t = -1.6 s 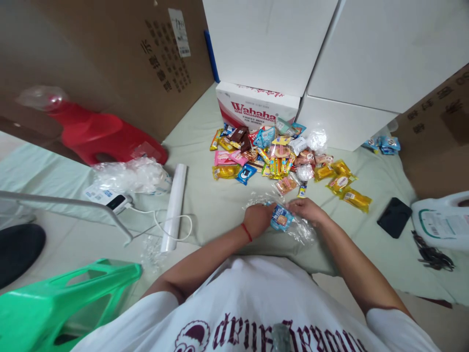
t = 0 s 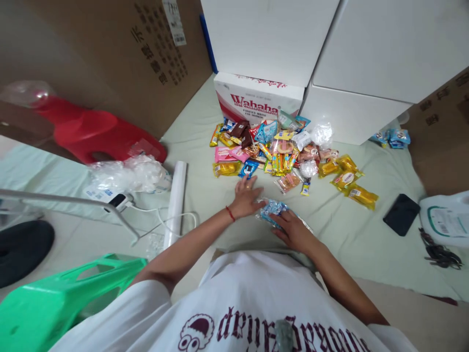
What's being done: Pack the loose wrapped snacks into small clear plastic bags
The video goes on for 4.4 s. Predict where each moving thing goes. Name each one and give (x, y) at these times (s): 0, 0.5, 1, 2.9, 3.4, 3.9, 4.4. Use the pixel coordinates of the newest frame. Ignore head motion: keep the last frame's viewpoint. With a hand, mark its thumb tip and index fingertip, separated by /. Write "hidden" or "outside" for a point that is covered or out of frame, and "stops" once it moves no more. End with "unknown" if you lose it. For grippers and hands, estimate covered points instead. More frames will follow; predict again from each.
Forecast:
light blue snack packet: (273, 210) (281, 208) (282, 213) (384, 137) stops
clear plastic wrap sheet: (276, 210) (287, 211) (285, 216) (384, 137) stops
clear plastic wrap sheet: hidden hidden hidden (331, 147) (273, 201) stops
left hand: (261, 200)/(261, 191) (272, 205)/(274, 211) (278, 211)/(273, 197) (236, 220)/(240, 219) (268, 197)/(273, 198) (257, 190)/(253, 192) (265, 190)/(259, 191)
right hand: (274, 231)/(267, 216) (276, 232)/(269, 218) (300, 221)/(303, 217) (337, 147)/(337, 142) (281, 197)/(279, 197) (290, 212)/(290, 216) (278, 202)/(277, 204)

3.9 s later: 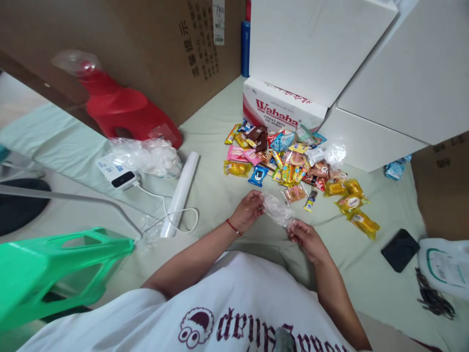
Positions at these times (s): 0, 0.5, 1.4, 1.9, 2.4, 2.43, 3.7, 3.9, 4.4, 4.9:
clear plastic wrap sheet: (278, 209) (278, 208) (281, 210) (281, 218) (281, 215) (281, 215) (287, 220) (280, 220) (265, 225) (274, 217)
left hand: (265, 197)/(260, 198) (272, 198)/(265, 197) (267, 198)/(261, 209) (278, 228)/(272, 220) (267, 213)/(265, 215) (266, 212)/(264, 213) (250, 200)/(252, 203) (254, 199)/(256, 202) (263, 218)/(254, 219) (252, 201)/(247, 201)
right hand: (292, 225)/(292, 229) (282, 213)/(280, 214) (307, 215)/(306, 211) (295, 210)/(294, 212) (299, 215)/(299, 217) (299, 215)/(299, 217) (318, 215)/(318, 216) (271, 230)/(274, 221) (269, 222)/(272, 224) (304, 221)/(309, 224)

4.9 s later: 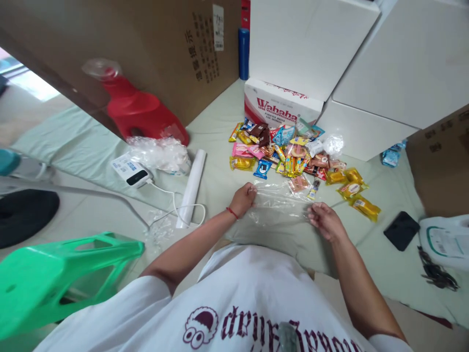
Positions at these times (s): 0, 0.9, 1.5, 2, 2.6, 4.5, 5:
clear plastic wrap sheet: (281, 204) (285, 212) (293, 221) (293, 219) (291, 211) (286, 214) (282, 213)
pink snack packet: (299, 183) (299, 183) (299, 183) (299, 183) (299, 183) (304, 182) (277, 211)
left hand: (259, 190)/(254, 191) (262, 190)/(252, 172) (269, 211)/(271, 201) (269, 222)/(264, 200) (265, 204)/(261, 205) (271, 202)/(269, 187) (264, 198)/(267, 186)
right hand: (309, 206)/(314, 208) (307, 223)/(309, 223) (312, 242)/(312, 243) (277, 207)/(273, 197) (274, 205)/(274, 191) (304, 184)/(304, 182) (272, 221)/(271, 207)

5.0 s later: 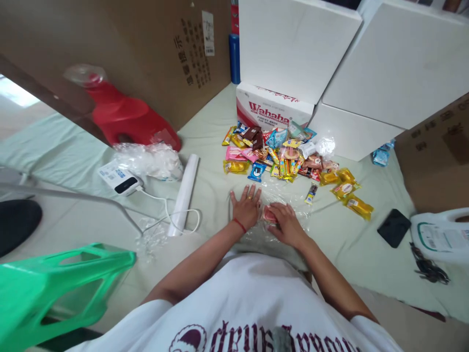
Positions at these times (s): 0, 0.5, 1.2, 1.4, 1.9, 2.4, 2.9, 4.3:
pink snack packet: (289, 153) (289, 153) (284, 193) (276, 206) (275, 208) (278, 212) (278, 212) hidden
left hand: (259, 201)/(261, 189) (258, 201)/(259, 188) (257, 202)/(258, 189) (258, 202)/(259, 189) (254, 200)/(254, 186) (235, 240)/(239, 242) (244, 185)/(243, 182) (259, 203)/(256, 185)
right hand: (267, 224)/(266, 209) (284, 207)/(281, 200) (286, 189)/(281, 182) (278, 202)/(275, 199) (280, 219)/(278, 202) (299, 257)/(293, 257) (312, 206)/(310, 205) unknown

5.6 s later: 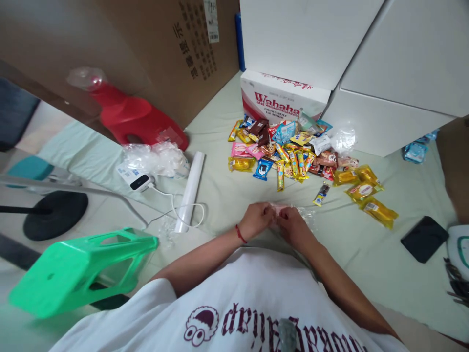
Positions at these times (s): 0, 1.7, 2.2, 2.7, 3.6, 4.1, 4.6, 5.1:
clear plastic wrap sheet: (286, 214) (418, 192) hidden hidden hidden hidden hidden hidden
pink snack packet: (278, 214) (421, 193) hidden hidden hidden hidden hidden hidden
pink snack packet: (278, 211) (422, 189) hidden hidden hidden hidden hidden hidden
crumpled clear plastic wad: (343, 138) (343, 138) (343, 138) (343, 138) (307, 194) (328, 192) (343, 139) (343, 139)
clear plastic wrap sheet: hidden hidden hidden hidden (302, 196) (307, 198) (314, 203) (296, 197)
left hand: (271, 210)/(271, 219) (241, 214)/(245, 214) (241, 215)/(244, 215) (241, 218)/(244, 217) (298, 179)/(292, 183) (300, 196)/(294, 193) (315, 218)/(315, 202) (297, 200)/(292, 201)
right hand: (279, 225)/(276, 228) (412, 193)/(417, 194) unknown

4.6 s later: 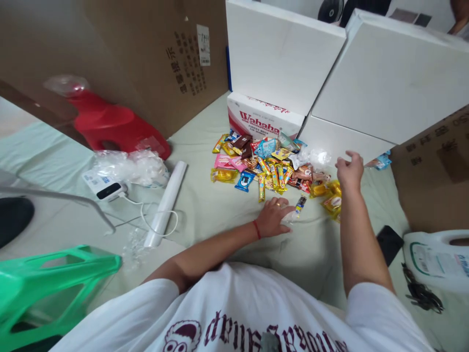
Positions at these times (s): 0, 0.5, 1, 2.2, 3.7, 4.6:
clear plastic wrap sheet: (291, 214) (274, 207) (258, 206) (274, 211) (272, 215) (264, 219)
left hand: (292, 228)/(291, 212) (274, 210)/(270, 212) (242, 199)/(239, 203) (268, 210)/(264, 210) (245, 202)/(244, 207) (241, 200)/(240, 200)
right hand: (338, 164)/(339, 160) (276, 213)/(278, 208) (280, 205)/(282, 209) (284, 220)/(281, 217) (290, 222)/(292, 225) (271, 243)/(267, 243)

